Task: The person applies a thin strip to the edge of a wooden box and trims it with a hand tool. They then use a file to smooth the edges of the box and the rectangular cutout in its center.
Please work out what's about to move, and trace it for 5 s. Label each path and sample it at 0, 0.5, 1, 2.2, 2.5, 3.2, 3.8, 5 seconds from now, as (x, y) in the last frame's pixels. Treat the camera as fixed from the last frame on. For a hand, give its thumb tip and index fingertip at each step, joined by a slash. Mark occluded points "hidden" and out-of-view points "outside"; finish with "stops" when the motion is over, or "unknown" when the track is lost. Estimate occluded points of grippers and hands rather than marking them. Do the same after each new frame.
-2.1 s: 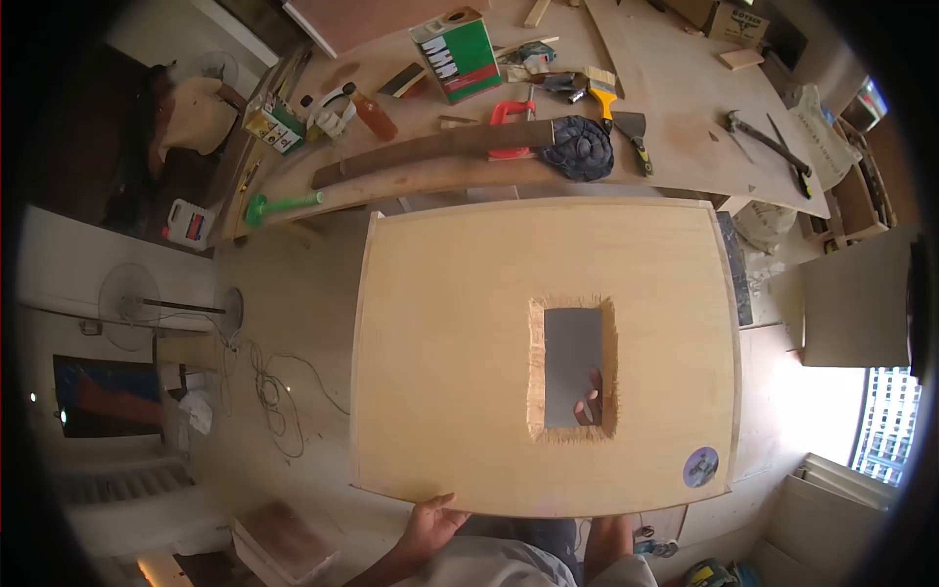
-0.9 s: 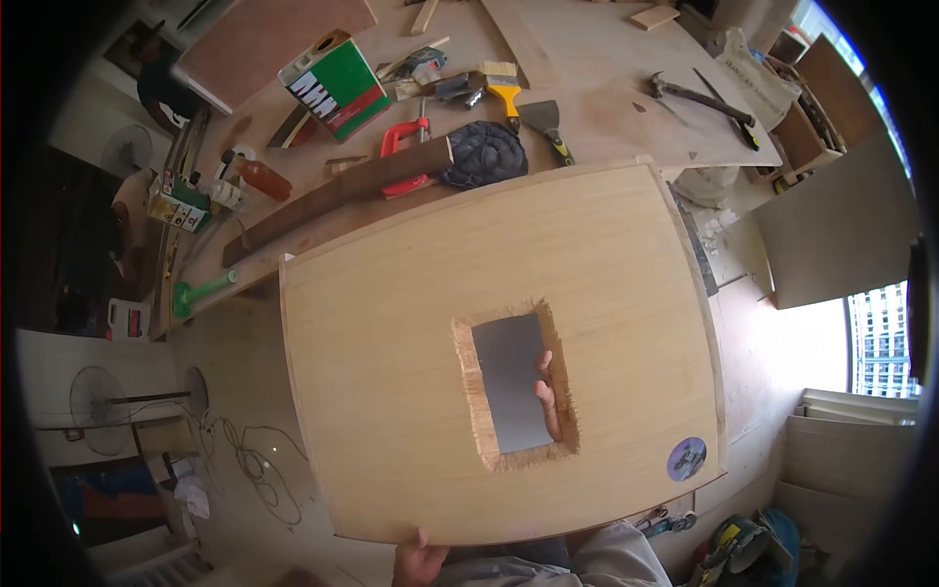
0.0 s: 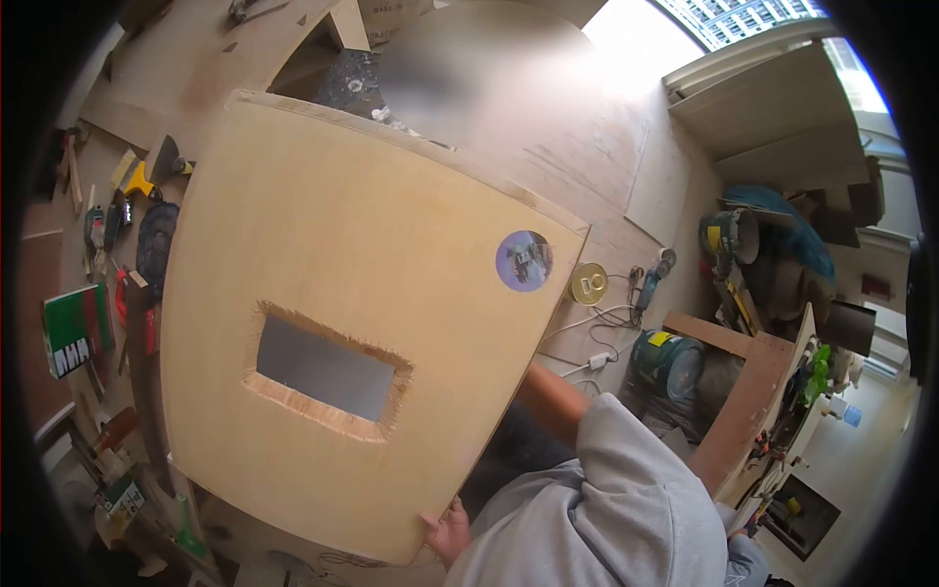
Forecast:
wooden box with rectangular cutout: (352, 316) (336, 328) (342, 339) (363, 337) (355, 337) (335, 338) stops
left hand: (419, 519)/(414, 489) (419, 524)/(413, 506) (427, 543)/(430, 527) (418, 537)/(429, 507) (430, 514)/(445, 478) (430, 511)/(436, 485) (462, 564)/(455, 551) (502, 547)/(504, 541)
right hand: (441, 312)/(430, 314) (646, 298)/(643, 291) (398, 37)/(390, 40) (254, 55)/(256, 58) (235, 171)/(200, 171) (245, 190)/(208, 187) (295, 491)/(245, 455) (124, 354)/(116, 345)

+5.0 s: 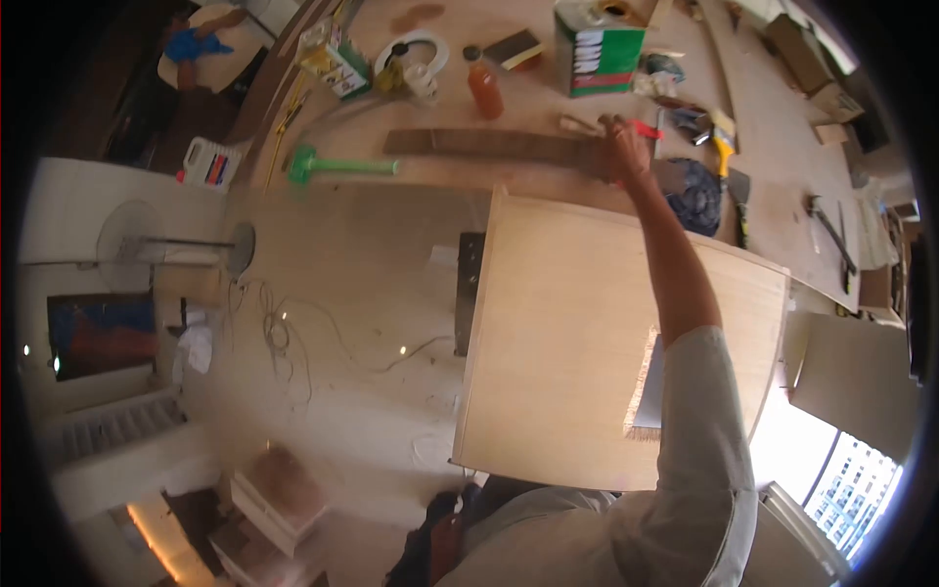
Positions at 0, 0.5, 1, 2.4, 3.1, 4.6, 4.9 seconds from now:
wooden block trimmer with blade: (581, 126) (685, 207) (810, 382) (672, 522) (724, 491) stops
left hand: (460, 518)/(457, 515) (457, 505)/(452, 497) (430, 439)/(433, 427) (673, 537)/(673, 522) (738, 380)/(757, 358) stops
right hand: (598, 135)/(600, 121) (604, 95)/(614, 91) (803, 417)/(810, 364) (692, 534)/(696, 513) (740, 500)/(734, 490) (733, 497)/(734, 490) (732, 498)/(733, 491)

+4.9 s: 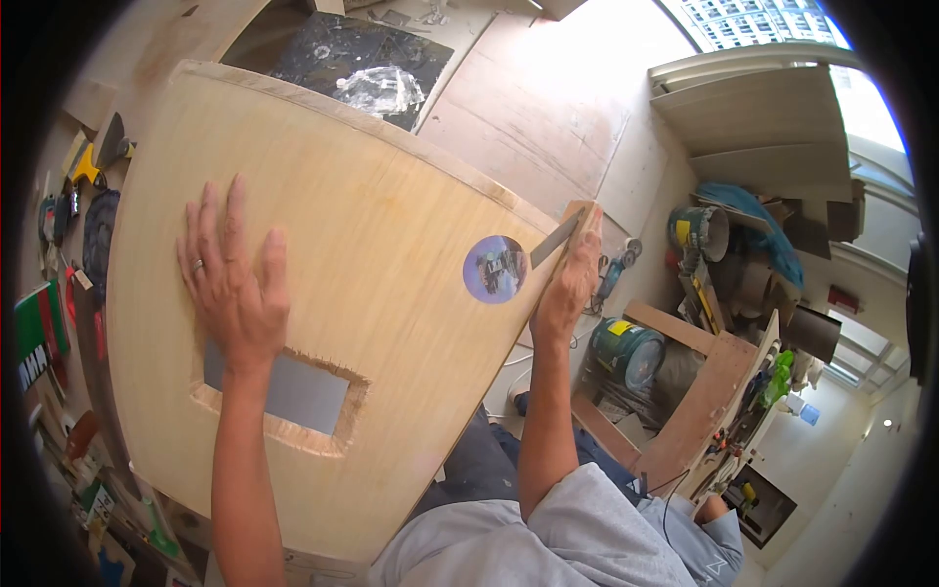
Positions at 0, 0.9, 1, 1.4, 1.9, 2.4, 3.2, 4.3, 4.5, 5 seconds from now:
wooden block trimmer with blade: (577, 229) (543, 308) (540, 316) (524, 342) (496, 389) (457, 444) (426, 496) (389, 547) (386, 550) (381, 555)
left hand: (265, 235)/(237, 180) (270, 235)/(231, 188) (270, 235)/(230, 189) (274, 232)/(235, 187) (275, 232)/(235, 187) (274, 229)/(231, 182) (292, 505)/(292, 490) (292, 504)/(293, 493) (292, 504)/(292, 492) (292, 507)/(285, 485)
right hand: (594, 237)/(592, 210) (557, 321)/(560, 276) (551, 333)/(555, 287) (533, 356)/(540, 310) (504, 407)/(511, 361) (463, 463)/(473, 420) (430, 511)/(441, 473) (393, 558)/(400, 529) (389, 561)/(395, 533) (385, 568)/(395, 541)

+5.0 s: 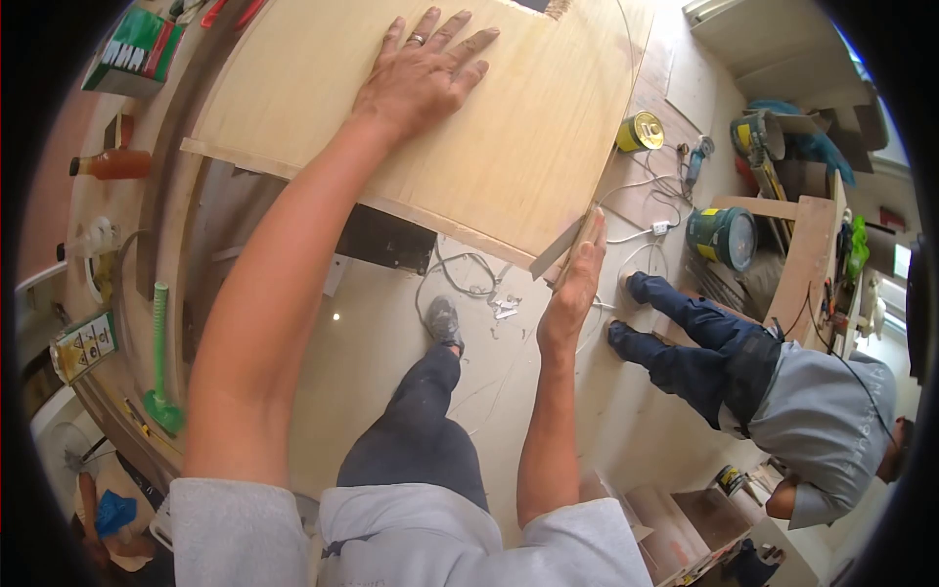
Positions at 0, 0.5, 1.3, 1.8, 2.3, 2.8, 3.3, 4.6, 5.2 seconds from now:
wooden block trimmer with blade: (578, 244) (569, 268) (508, 350) (520, 541) (547, 384) (552, 299) (557, 293) (561, 298) (564, 298)
right hand: (593, 246)/(598, 213) (582, 272)/(588, 238) (518, 363)/(537, 327) (537, 531)/(526, 534) (565, 365)/(545, 367) (560, 276)/(546, 286) (561, 268)/(547, 278) (568, 273)/(549, 271) (567, 274)/(549, 271)

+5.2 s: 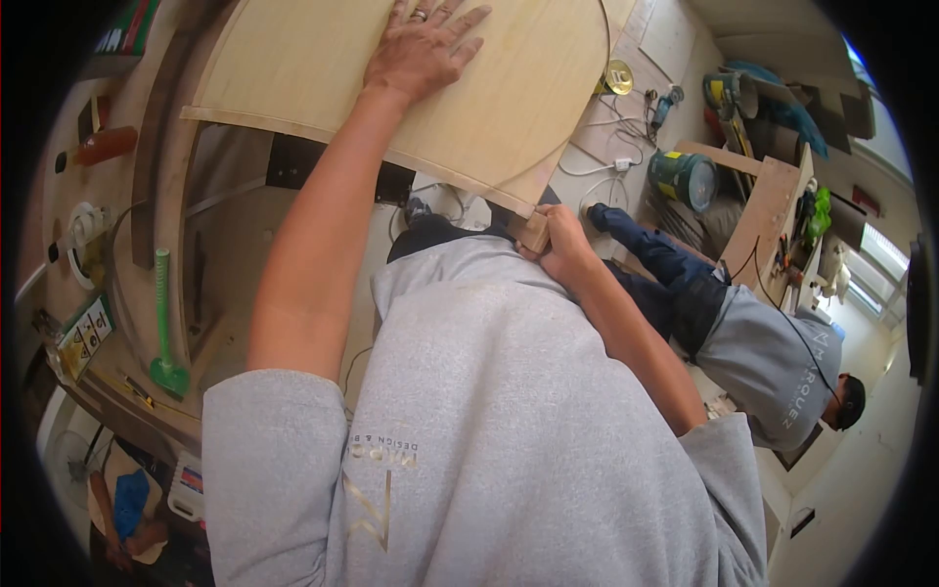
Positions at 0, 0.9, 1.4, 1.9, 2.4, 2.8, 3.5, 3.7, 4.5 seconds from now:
wooden block trimmer with blade: (534, 232) (626, 289) (626, 314) (625, 328) (668, 198) (708, 182) (709, 96) (695, 31) outside
thin veneer strip offcut: (602, 76) (602, 76) (608, 42) (490, 119) hidden hidden hidden hidden hidden
right hand: (537, 213)/(522, 211) (641, 268)/(612, 257) (582, 370)/(569, 370) (634, 313)/(626, 307) (678, 181)/(670, 179) (713, 165)/(701, 162) (714, 84)/(705, 85) (698, 20)/(689, 22) outside

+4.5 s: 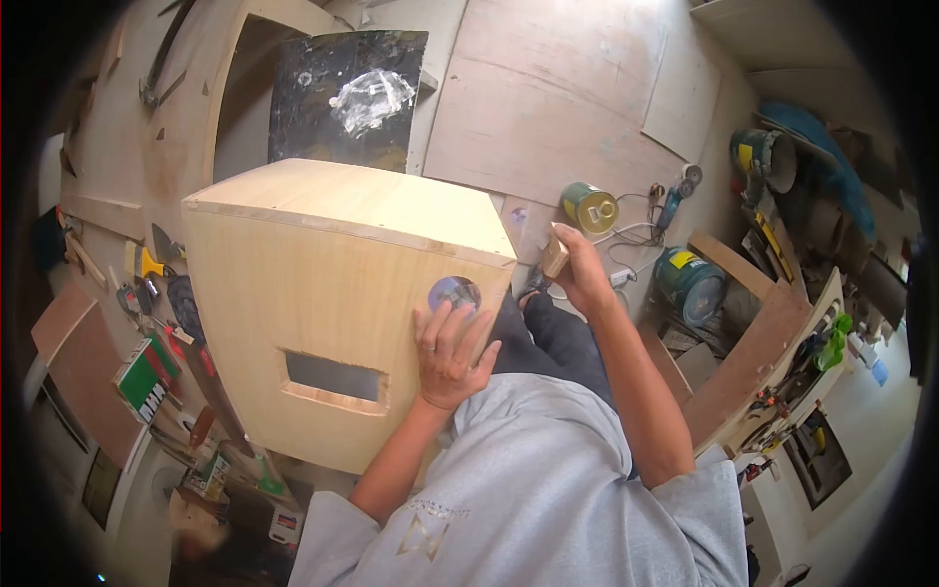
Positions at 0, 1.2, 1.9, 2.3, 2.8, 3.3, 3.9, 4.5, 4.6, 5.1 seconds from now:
wooden block trimmer with blade: (553, 258) (629, 338) (631, 336) (598, 297) (519, 208) (491, 197) (488, 192) (492, 199) stops
left hand: (492, 344)/(487, 316) (496, 429)/(482, 416) (308, 324)/(275, 303) (305, 277)/(272, 246) (314, 264)/(270, 235) stops
right hand: (558, 225)/(548, 226) (640, 323)/(633, 319) (638, 327)/(628, 328) (607, 277)/(597, 280) (526, 192)/(516, 197) (491, 186)/(481, 192) (487, 184)/(480, 191) (492, 191)/(486, 197) stops

